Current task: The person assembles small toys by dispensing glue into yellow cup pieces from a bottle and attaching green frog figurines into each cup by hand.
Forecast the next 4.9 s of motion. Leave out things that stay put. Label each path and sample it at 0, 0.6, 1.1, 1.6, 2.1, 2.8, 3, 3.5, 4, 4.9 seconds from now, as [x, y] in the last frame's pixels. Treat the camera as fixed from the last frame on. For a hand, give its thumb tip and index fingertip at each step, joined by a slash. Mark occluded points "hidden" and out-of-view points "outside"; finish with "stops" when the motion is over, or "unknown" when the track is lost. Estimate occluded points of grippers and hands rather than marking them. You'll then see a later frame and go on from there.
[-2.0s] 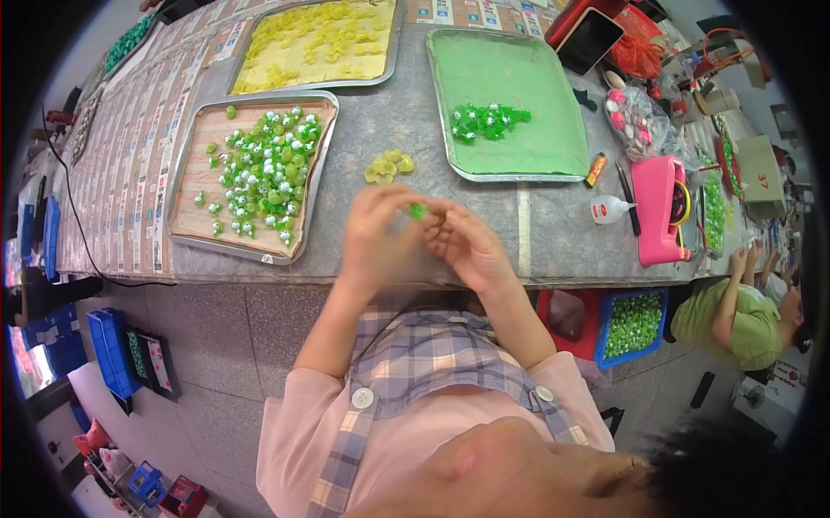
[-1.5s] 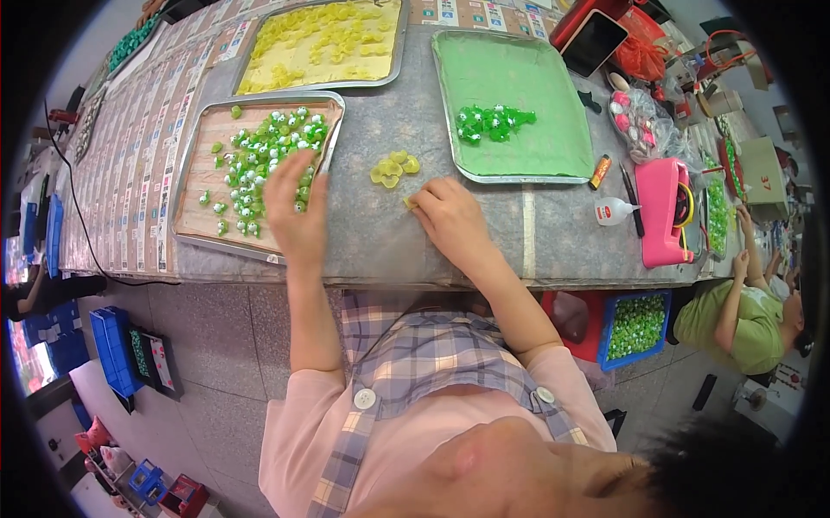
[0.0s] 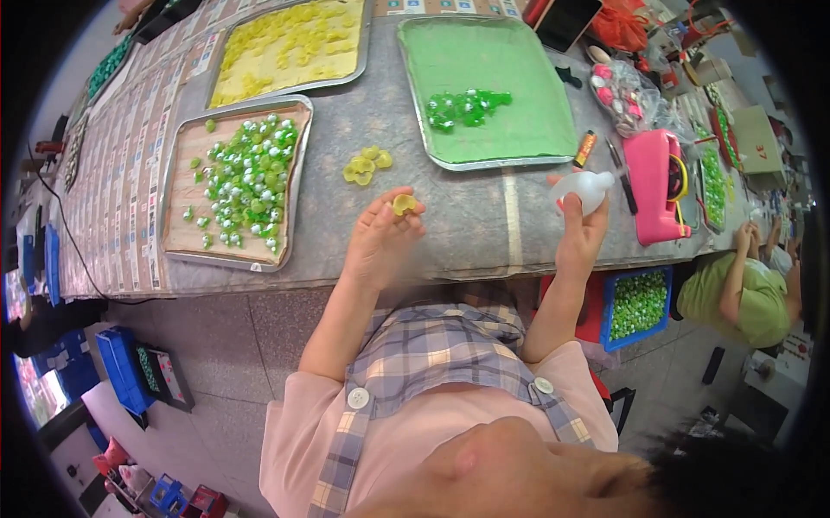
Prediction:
white plastic glue bottle: [582, 193] [478, 241] [474, 240] [482, 235] [480, 235] [581, 181] [597, 180] [595, 184] stops
green frog figurine: hidden hidden hidden hidden hidden hidden [502, 98] [502, 98] [507, 110] [417, 210]
left hand: [385, 201]/[405, 186] [379, 210]/[405, 190] [383, 209]/[408, 192] [385, 207]/[408, 195] [388, 206]/[410, 192] [390, 203]/[408, 189] [387, 200]/[405, 188] [391, 201]/[410, 190] [382, 199]/[402, 186] [407, 210]/[419, 194]
right hand: [573, 191]/[578, 176] [456, 253]/[492, 227] [452, 249]/[488, 229] [463, 240]/[493, 224] [457, 239]/[489, 226] [573, 183]/[579, 174] [587, 181]/[598, 170] [578, 147]/[589, 132] [507, 124]/[510, 111] [436, 226]/[430, 214]

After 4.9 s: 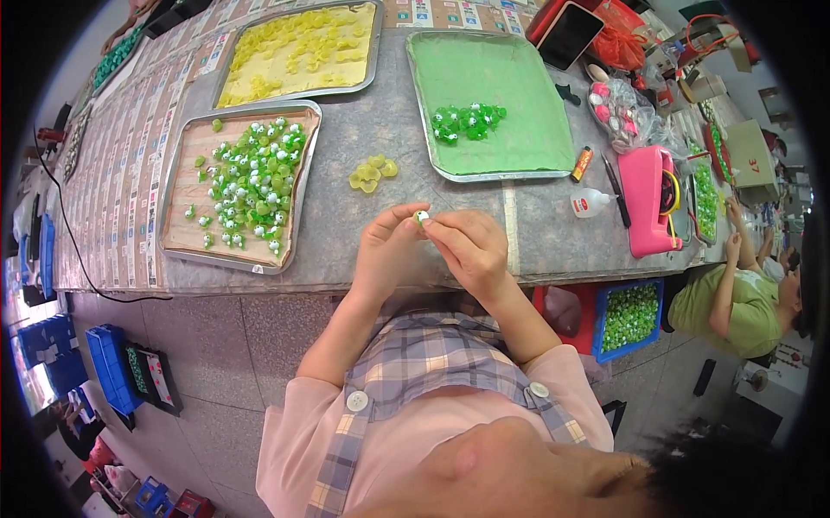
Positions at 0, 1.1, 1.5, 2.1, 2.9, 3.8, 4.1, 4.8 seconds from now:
white plastic glue bottle: [589, 202] [589, 202] [589, 202] [589, 202] [589, 202] [506, 241] [484, 247] [483, 245]
small yellow cup piece: hidden hidden [387, 171] [405, 206] [410, 212] [415, 220] stops
left hand: [412, 218]/[423, 203] [415, 223]/[422, 209] [270, 200]/[266, 187] [394, 225]/[388, 198] [392, 211]/[411, 193] [402, 220]/[414, 199] [398, 222]/[413, 200] [405, 218]/[415, 202]
right hand: [440, 234]/[435, 222] [430, 236]/[435, 217] [404, 196]/[401, 182] [408, 208]/[410, 206] [615, 215]/[636, 212] [483, 253]/[518, 228] [462, 257]/[496, 236] [465, 250]/[496, 232]

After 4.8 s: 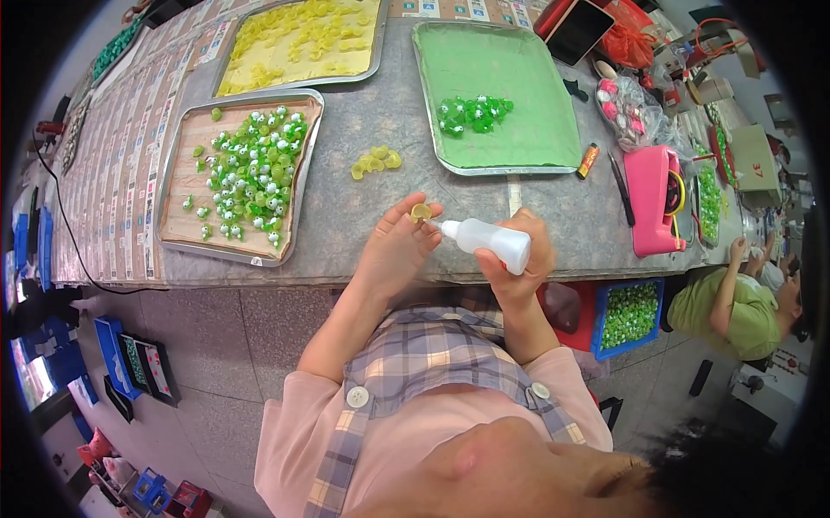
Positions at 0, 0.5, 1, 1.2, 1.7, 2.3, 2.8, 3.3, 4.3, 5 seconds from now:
white plastic glue bottle: [489, 241] [495, 236] [489, 235] [483, 235] [594, 188] [594, 203] stops
small yellow cup piece: [420, 212] [420, 212] [419, 212] [418, 212] [410, 203] [400, 196] [408, 197] [412, 200] [416, 208] [423, 219]
green frog figurine: hidden hidden hidden hidden [508, 106] [508, 106] [510, 113] [445, 201] [421, 205] [420, 212]
right hand: [470, 245]/[503, 228] [473, 240]/[506, 224] [467, 235]/[499, 223] [461, 238]/[492, 225] [582, 189]/[595, 180] [529, 107]/[530, 98] [520, 126]/[512, 111] [455, 203]/[453, 189] [432, 222]/[433, 209] [430, 229]/[434, 204]

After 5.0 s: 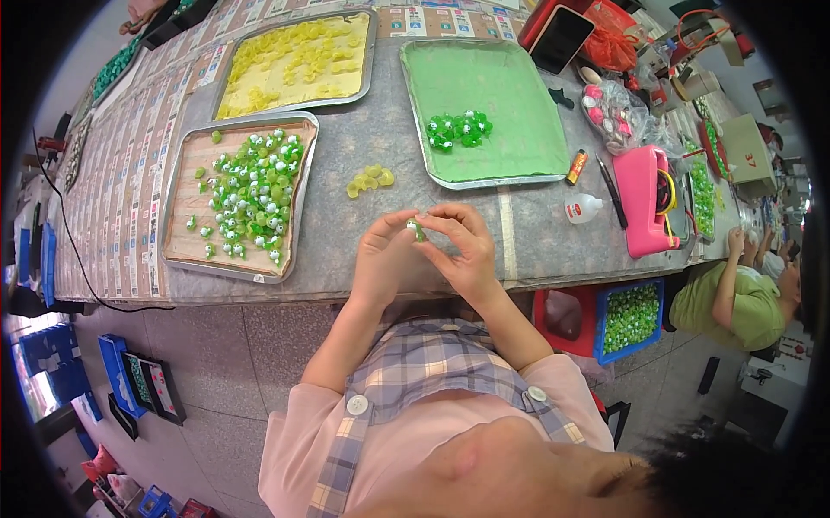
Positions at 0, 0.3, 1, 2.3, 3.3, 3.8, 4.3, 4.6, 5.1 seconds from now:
white plastic glue bottle: [581, 207] [581, 207] [581, 207] [581, 207] [581, 207] [546, 208] [477, 239] [473, 241] [483, 237]
small yellow cup piece: hidden hidden hidden [386, 178] [395, 219] [416, 222] stops
left hand: [410, 230]/[413, 212] [410, 232]/[413, 215] [411, 230]/[414, 214] [309, 198]/[303, 183] [386, 221]/[397, 205] [402, 222]/[415, 204] stops
right hand: [424, 242]/[426, 218] [422, 245]/[426, 222] [424, 240]/[428, 220] [404, 193]/[401, 182] [597, 213]/[623, 211] [538, 218]/[551, 200] [459, 249]/[492, 222] [451, 244]/[484, 225] [459, 236]/[490, 220]

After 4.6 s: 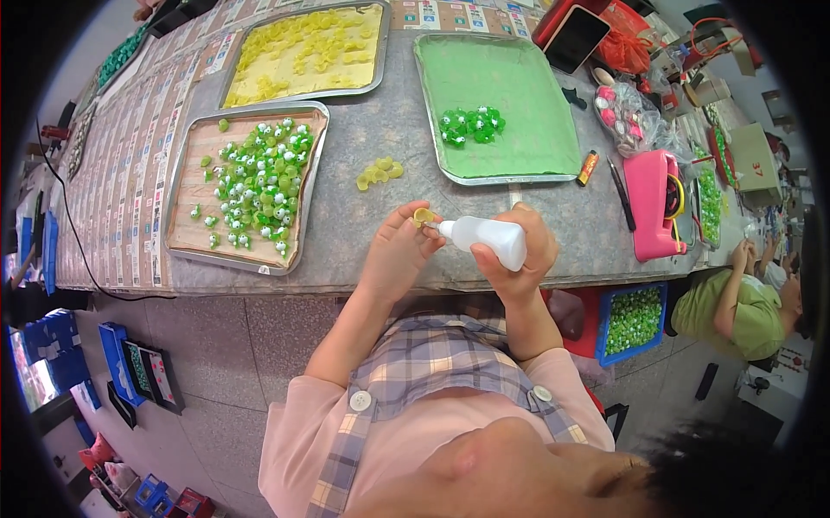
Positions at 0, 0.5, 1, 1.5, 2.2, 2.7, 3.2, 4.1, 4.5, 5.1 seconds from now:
white plastic glue bottle: [486, 238] [496, 235] [489, 234] [591, 182] [595, 204] stops
small yellow cup piece: [423, 216] [427, 218] [425, 217] [416, 213] [413, 210] [407, 208] [410, 207] [407, 196] [428, 203] [435, 215]
green frog figurine: hidden hidden hidden hidden hidden hidden [499, 119] [435, 214] [451, 212] [441, 213]
left hand: [411, 216]/[424, 203] [413, 215]/[427, 203] [413, 216]/[426, 205] [403, 214]/[417, 201] [397, 208]/[410, 195] [390, 207]/[405, 193] [397, 211]/[411, 197] [391, 197]/[408, 183] [414, 206]/[425, 188] [429, 219]/[439, 200]
right hand: [463, 241]/[498, 223] [472, 233]/[504, 218] [466, 236]/[496, 218] [587, 188]/[597, 178] [547, 138]/[557, 130] [509, 120]/[516, 119] [502, 125]/[503, 108] [449, 225]/[445, 210] [458, 226]/[462, 212] [448, 230]/[453, 218]

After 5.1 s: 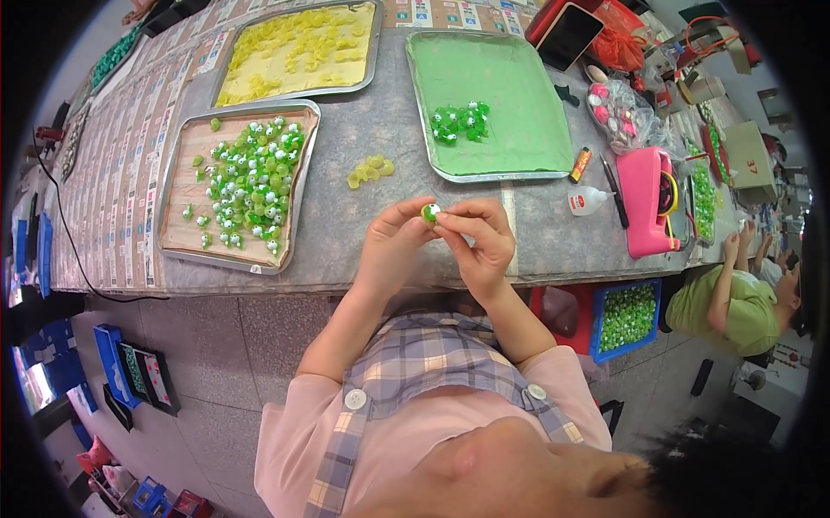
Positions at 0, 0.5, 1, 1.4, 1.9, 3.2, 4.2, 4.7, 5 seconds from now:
white plastic glue bottle: [586, 199] [586, 199] [586, 199] [586, 199] [586, 199] [586, 199] [574, 201] [501, 246] [491, 244]
small yellow cup piece: [425, 214] [427, 220] [433, 229] [435, 227] [414, 228] hidden hidden hidden hidden
green frog figurine: [432, 211] [432, 216] [428, 221] [431, 222] [411, 223] hidden hidden hidden hidden
left hand: [420, 217]/[430, 199] [423, 224]/[430, 203] [426, 226]/[431, 206] [425, 228]/[427, 212] [408, 224]/[410, 214] [407, 218]/[420, 204] stops
right hand: [439, 228]/[443, 216] [443, 231]/[440, 223] [435, 237]/[447, 205] [440, 234]/[444, 214] [417, 235]/[423, 216] [423, 230]/[420, 218] [560, 195]/[571, 188] [476, 257]/[514, 229] [468, 252]/[502, 229]

